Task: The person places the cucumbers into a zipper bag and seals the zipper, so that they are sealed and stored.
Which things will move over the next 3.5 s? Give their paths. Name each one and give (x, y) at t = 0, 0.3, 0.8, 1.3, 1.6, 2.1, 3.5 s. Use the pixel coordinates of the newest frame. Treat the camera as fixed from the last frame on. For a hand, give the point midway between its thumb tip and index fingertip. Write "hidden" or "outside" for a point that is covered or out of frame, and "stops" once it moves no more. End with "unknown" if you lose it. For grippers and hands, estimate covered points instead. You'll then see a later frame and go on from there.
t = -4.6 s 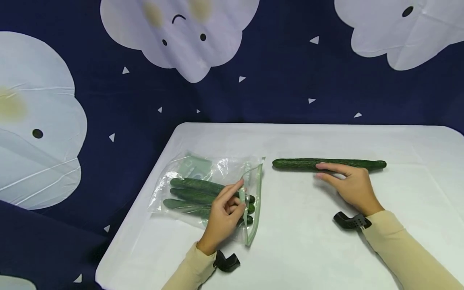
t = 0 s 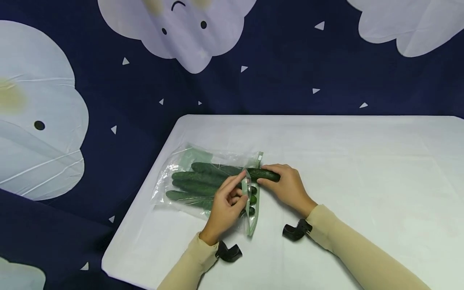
long dark green cucumber: (236, 172) (237, 172) (238, 173) (238, 173) (235, 172) (222, 171) (213, 169)
left hand: (246, 184) (246, 183) (246, 184) (246, 184) (247, 183) (248, 184) (267, 194)
right hand: (260, 174) (263, 176) (288, 174) (286, 175) (284, 175) (269, 174) (265, 163)

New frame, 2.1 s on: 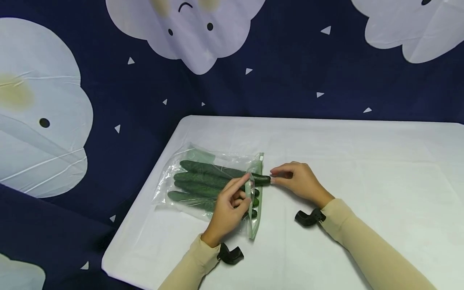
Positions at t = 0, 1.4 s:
left hand: (250, 186) (270, 197)
right hand: (271, 177) (268, 166)

